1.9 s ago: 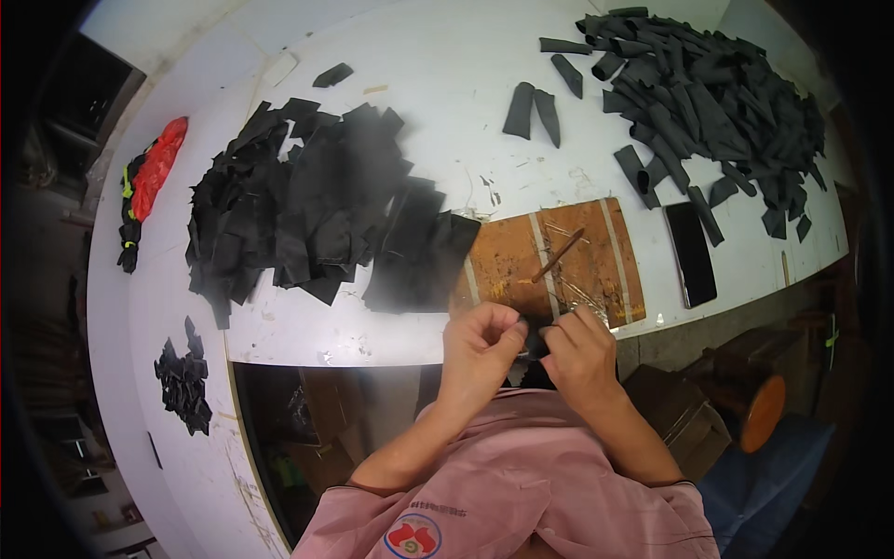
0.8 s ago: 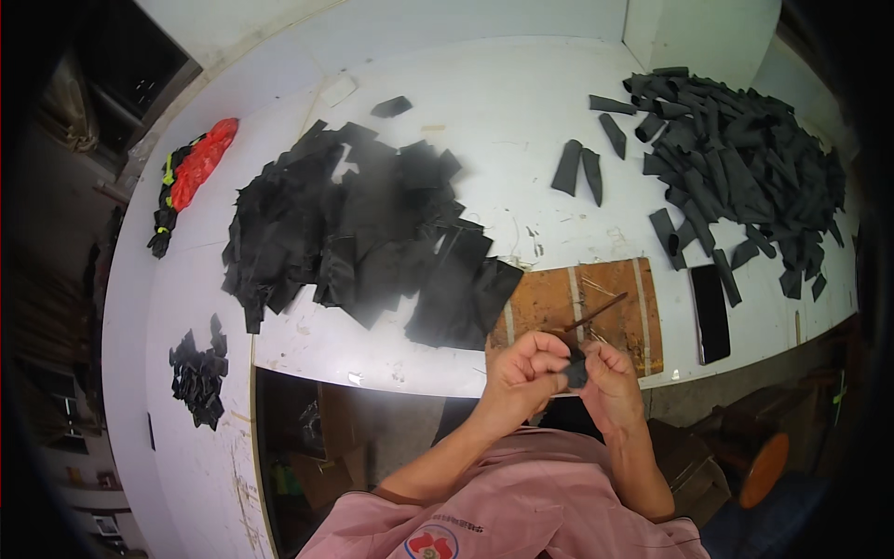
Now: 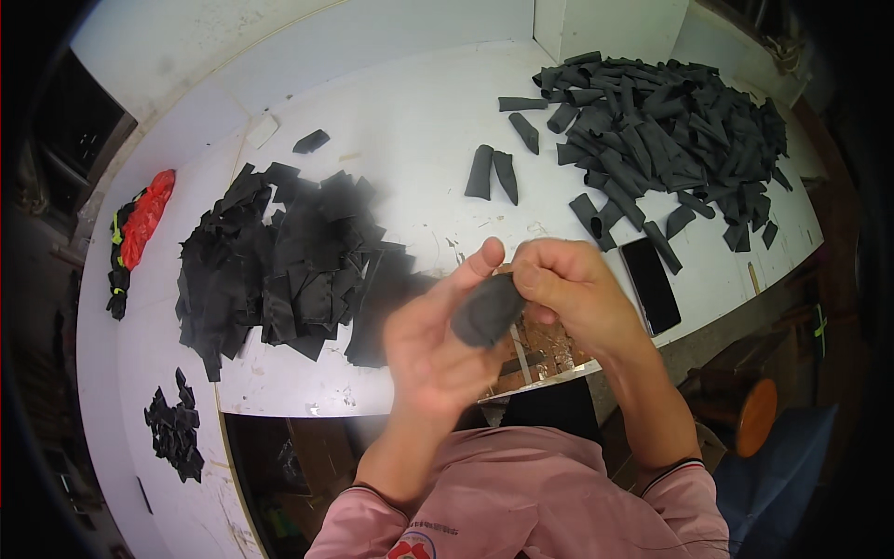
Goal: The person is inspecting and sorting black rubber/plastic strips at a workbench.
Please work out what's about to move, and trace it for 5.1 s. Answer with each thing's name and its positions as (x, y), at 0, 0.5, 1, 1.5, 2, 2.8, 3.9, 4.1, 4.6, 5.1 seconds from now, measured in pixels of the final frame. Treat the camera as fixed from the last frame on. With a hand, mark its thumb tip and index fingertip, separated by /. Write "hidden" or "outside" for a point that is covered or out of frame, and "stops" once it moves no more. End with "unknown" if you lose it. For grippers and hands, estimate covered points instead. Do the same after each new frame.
black fabric sleeve: (487, 310) (514, 318) (475, 302) (526, 300) (534, 311) (503, 310) hidden hidden hidden hidden
black fabric sleeve: hidden hidden hidden hidden hidden hidden (455, 380) (466, 383) (483, 395) (469, 338)
left hand: (452, 285)/(497, 253) (507, 314)/(506, 289) (472, 311)/(468, 295) (538, 312)/(537, 300) (536, 312)/(531, 297) (473, 303)/(481, 295) (437, 391)/(430, 386) (418, 381)/(436, 370) (469, 395)/(472, 387) (475, 372)/(471, 358)
right hand: (514, 268)/(519, 294) (508, 288)/(512, 310) (500, 324)/(523, 309) (514, 321)/(513, 312) (509, 328)/(510, 319) (507, 333)/(529, 326) (470, 383)/(483, 364) (488, 388)/(499, 384) (494, 393)/(497, 377) (499, 361)/(500, 356)

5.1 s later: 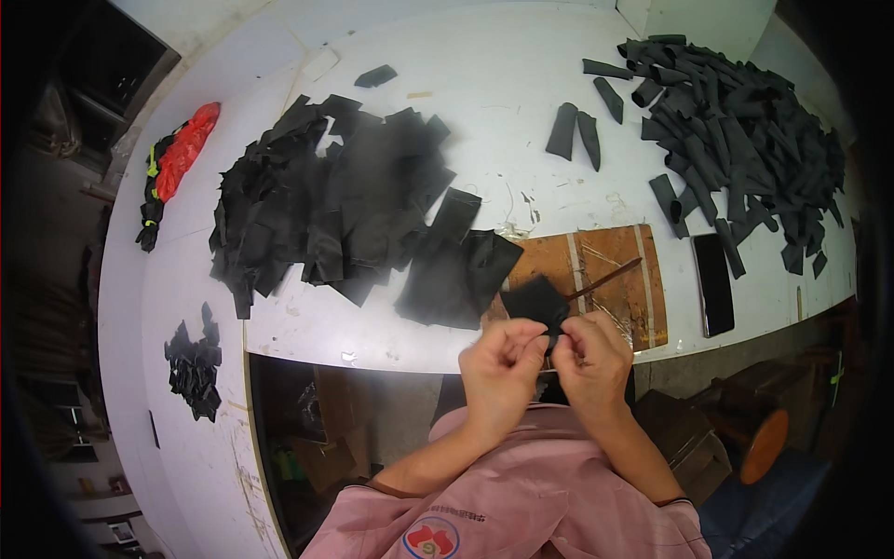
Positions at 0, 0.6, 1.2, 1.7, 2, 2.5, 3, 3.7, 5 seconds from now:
black fabric sleeve: (538, 305) (569, 320) (604, 323) (595, 272) (562, 254) (597, 284) (586, 276) (572, 272) hidden
left hand: (539, 343)/(538, 327) (545, 358)/(550, 319) (584, 327)/(584, 304) (563, 253)/(604, 225) (536, 244)/(576, 211) (587, 285)/(592, 246) (621, 297)/(616, 262) (545, 257)/(560, 246) (435, 173)/(429, 172)
right hand: (564, 334)/(567, 330) (575, 346)/(575, 351) (616, 328)/(628, 332) (621, 249)/(613, 272) (596, 231)/(592, 264) (600, 262)/(598, 270) (588, 294)/(599, 287) (577, 301)/(590, 287) (531, 333)/(535, 327)

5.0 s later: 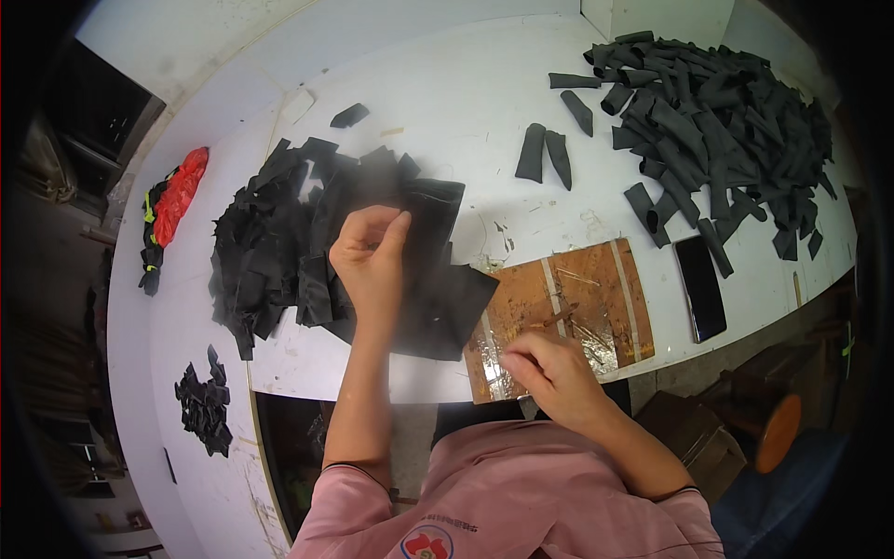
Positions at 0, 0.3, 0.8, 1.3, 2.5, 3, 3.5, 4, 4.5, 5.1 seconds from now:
black fabric sleeve: (427, 231) (464, 282) (479, 287) (492, 286) (483, 306) (460, 342) (473, 327) (513, 326) (534, 343) (573, 311)
left hand: (403, 218)/(397, 217) (435, 257)/(429, 259) (447, 337)/(444, 328) (432, 314)/(430, 318) (466, 345)/(470, 342) (461, 345)/(458, 344) (463, 356)/(460, 331) (491, 361)/(492, 338) (529, 367)/(522, 355) (538, 298)/(578, 241)
right hand: (507, 362)/(511, 355) (458, 331)/(468, 313) (467, 310)/(467, 326) (489, 300)/(483, 312) (495, 307)/(477, 323) (485, 352)/(502, 332) (490, 348)/(492, 343) (519, 341)/(513, 352) (559, 373)/(562, 372) (593, 275)/(590, 305)

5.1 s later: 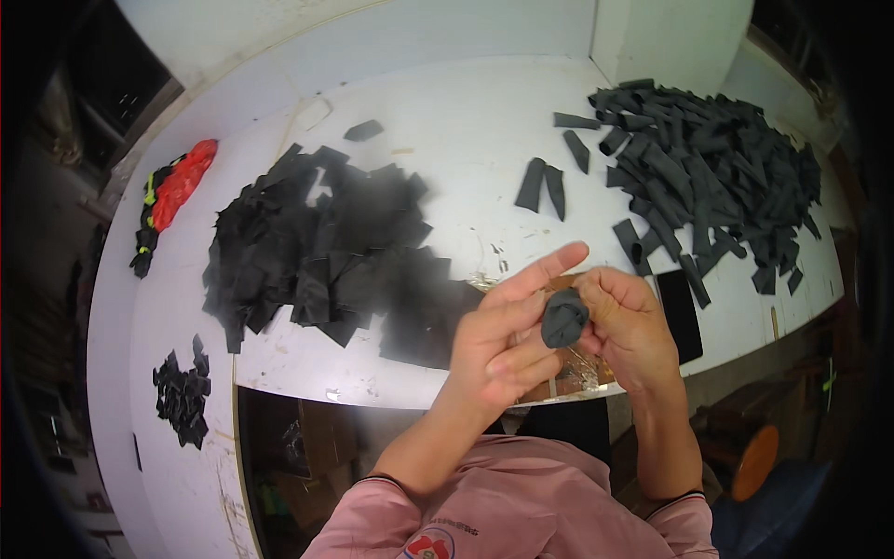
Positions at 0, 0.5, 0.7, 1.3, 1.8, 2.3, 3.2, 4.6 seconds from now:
black fabric sleeve: (563, 319) (570, 298) (571, 315) (570, 326) (538, 315) (562, 317) (531, 326) hidden
left hand: (534, 303)/(570, 258) (542, 285)/(564, 257) (538, 305)/(554, 279) (544, 318)/(546, 296) (545, 320)/(543, 299) (570, 326)/(574, 313) (497, 307)/(507, 304) (379, 273)/(371, 279)
right hand: (582, 288)/(578, 315) (582, 282)/(573, 302) (571, 305)/(565, 319) (565, 302)/(561, 310) (550, 337)/(563, 328) (555, 341)/(544, 331) (536, 351)/(554, 347) (476, 373)/(477, 373)

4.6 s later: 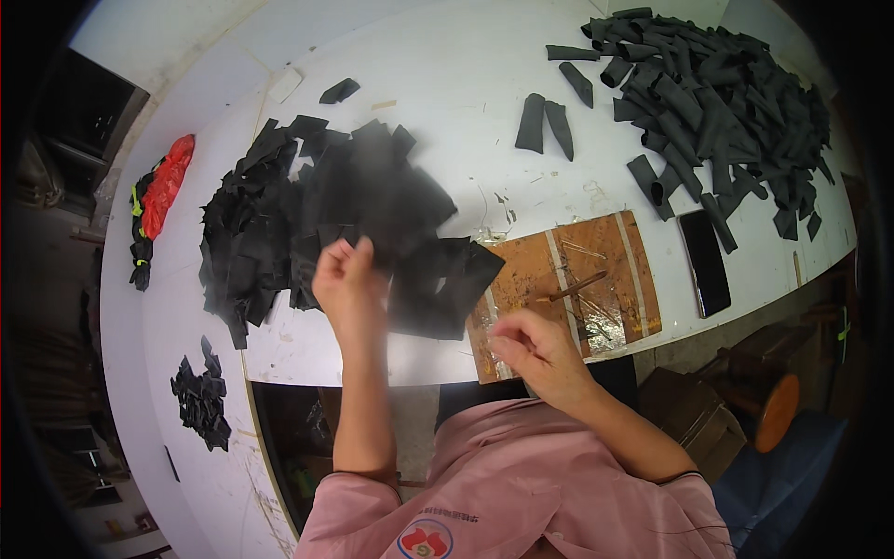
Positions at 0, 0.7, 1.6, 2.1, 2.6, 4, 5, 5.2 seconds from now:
black fabric sleeve: (395, 232) (513, 321) (499, 332) (510, 320) (531, 398) (529, 261) (523, 271) (549, 275)
left hand: (370, 244)/(362, 253) (466, 347)/(472, 340) (488, 350)/(486, 349) (478, 347)/(478, 323) (521, 406)/(538, 345) (510, 259)/(536, 217) (508, 279)/(511, 276) (555, 281)/(550, 249)
right hand: (491, 344)/(491, 342) (513, 330)/(524, 324) (515, 357)/(514, 347) (508, 350)/(503, 355) (538, 346)/(538, 356) (553, 247)/(558, 270) (561, 303)/(583, 287) (557, 303)/(579, 295)

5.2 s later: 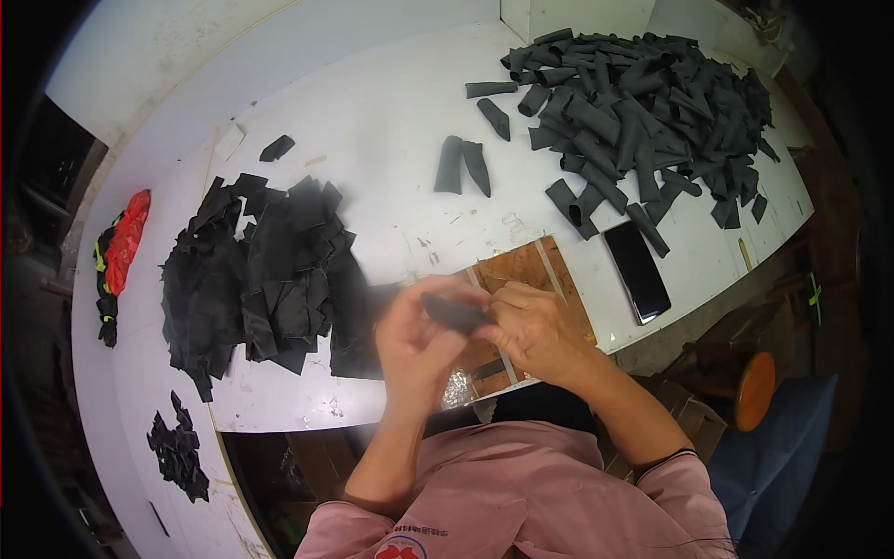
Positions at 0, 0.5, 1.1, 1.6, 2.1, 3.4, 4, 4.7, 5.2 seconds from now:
black fabric sleeve: (455, 313) (445, 312) hidden hidden (546, 183) stops
black fabric sleeve: hidden hidden (348, 281) (323, 289) (411, 395) (404, 347) (453, 372) (474, 379) (516, 329)
left hand: (452, 320)/(450, 291) (418, 319)/(435, 310) (343, 300)/(333, 301) (320, 293)/(316, 295) (413, 395)/(402, 392) (427, 376)/(417, 366) (438, 380)/(424, 349) (425, 361)/(439, 314) (459, 318)/(476, 276)
right hand: (476, 337)/(497, 326) (482, 330)/(494, 324) (574, 222)/(543, 237) (431, 389)/(438, 379) (423, 409)/(430, 376) (453, 371)/(449, 364) (464, 364)/(464, 373) (490, 311)/(498, 326) (477, 275)/(483, 303)

